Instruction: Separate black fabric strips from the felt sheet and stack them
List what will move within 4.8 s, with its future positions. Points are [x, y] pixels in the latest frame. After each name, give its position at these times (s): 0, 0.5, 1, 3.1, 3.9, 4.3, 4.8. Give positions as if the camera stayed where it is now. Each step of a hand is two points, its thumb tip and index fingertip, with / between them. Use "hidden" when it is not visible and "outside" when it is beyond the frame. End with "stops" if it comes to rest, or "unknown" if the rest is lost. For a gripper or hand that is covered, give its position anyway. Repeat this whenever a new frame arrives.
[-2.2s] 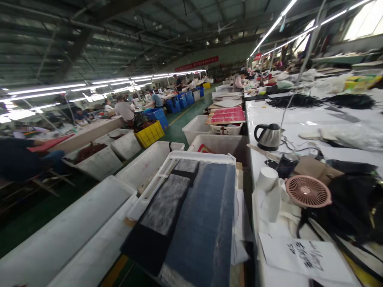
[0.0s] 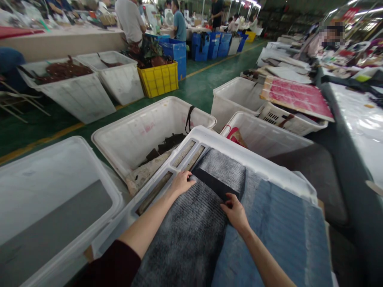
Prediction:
stack of black fabric with grey glue patch: [187, 235] [179, 249] [173, 266] hidden hidden hidden hidden
left hand: [194, 181]/[192, 176] [194, 184]/[190, 187] [178, 214]/[182, 209] unknown
right hand: [223, 204]/[223, 200] [231, 208]/[222, 210] [215, 276]/[210, 246] unknown

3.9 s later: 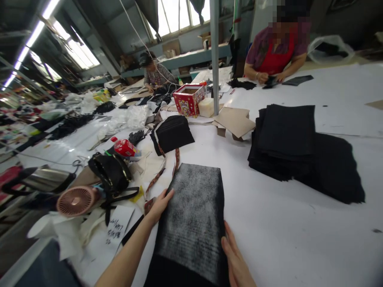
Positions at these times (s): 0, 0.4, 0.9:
stack of black fabric with grey glue patch: [190, 231] [189, 239] [184, 246]
left hand: [174, 191]/[175, 189] [171, 196]/[172, 191] [172, 208]/[170, 195]
right hand: [223, 237]/[223, 222] [230, 251]/[241, 235] [215, 233]/[223, 215]

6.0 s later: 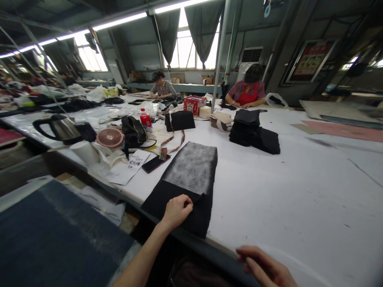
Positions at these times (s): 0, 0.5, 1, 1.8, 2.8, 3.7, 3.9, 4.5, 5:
black fabric strip: [174, 207] [161, 195] [236, 206] [271, 238] [259, 223] [252, 215] stops
left hand: [190, 205]/[192, 207] [204, 197]/[202, 192] [262, 218]/[260, 220] [262, 217]/[262, 213] [249, 202]/[251, 197] [247, 197]/[251, 190] stops

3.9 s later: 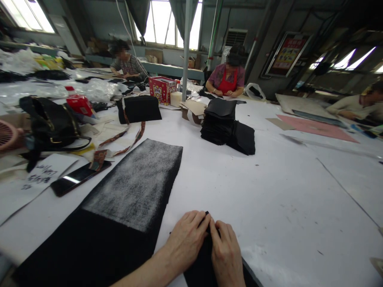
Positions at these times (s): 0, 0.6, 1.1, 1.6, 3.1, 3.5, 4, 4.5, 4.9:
black fabric strip: [208, 267] [207, 266] [207, 266] [207, 270] outside outside outside outside outside
left hand: [206, 231]/[213, 219] [204, 230]/[214, 216] [205, 230]/[213, 218] [206, 229]/[212, 215] [205, 233]/[215, 217] [208, 237]/[219, 223] [212, 243]/[225, 232] [213, 252]/[233, 244] [219, 262]/[239, 256]
right hand: [214, 236]/[209, 217] [214, 236]/[207, 218] [214, 236]/[209, 218] [213, 234]/[208, 218] [232, 253]/[222, 234] [236, 259]/[225, 240] [243, 269]/[232, 250] [250, 282]/[238, 260] outside/[244, 271]

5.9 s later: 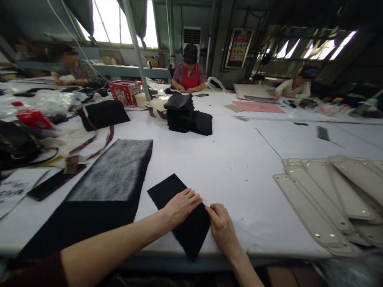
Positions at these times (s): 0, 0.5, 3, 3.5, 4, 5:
black fabric strip: [183, 217] [182, 216] [255, 185] stops
black fabric strip: hidden hidden [72, 231] [108, 222] [143, 212] [183, 216]
left hand: [194, 208]/[204, 201] [198, 212]/[209, 205] [107, 217]/[110, 221] unknown
right hand: [212, 213]/[204, 208] [214, 218]/[207, 211] [167, 206]/[161, 196] unknown

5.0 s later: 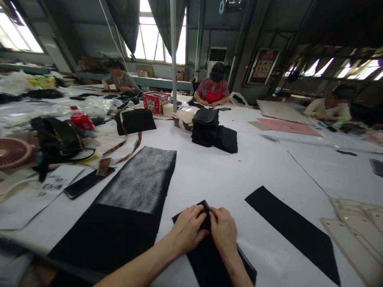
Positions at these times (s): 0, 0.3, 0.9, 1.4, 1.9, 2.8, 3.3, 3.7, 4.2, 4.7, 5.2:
black fabric strip: [211, 254] [208, 249] [204, 243] [204, 241] [203, 242] [208, 253] [212, 260] [210, 263] [211, 262] [213, 263] [214, 262]
left hand: [208, 232]/[209, 219] [203, 221]/[207, 216] [199, 215]/[208, 205] [199, 214]/[207, 204] [200, 213]/[205, 203] [199, 215]/[207, 205] [203, 219]/[212, 210] [207, 224]/[217, 217] [210, 233]/[224, 227] [217, 242]/[231, 236] [222, 250]/[239, 245]
right hand: [213, 213]/[210, 209] [213, 214]/[209, 206] [212, 219]/[204, 206] [212, 218]/[204, 206] [212, 218]/[205, 208] [215, 220]/[209, 210] [221, 228]/[213, 218] [228, 237]/[219, 226] [235, 247]/[226, 235] [242, 255]/[232, 244] [249, 265]/[238, 254]

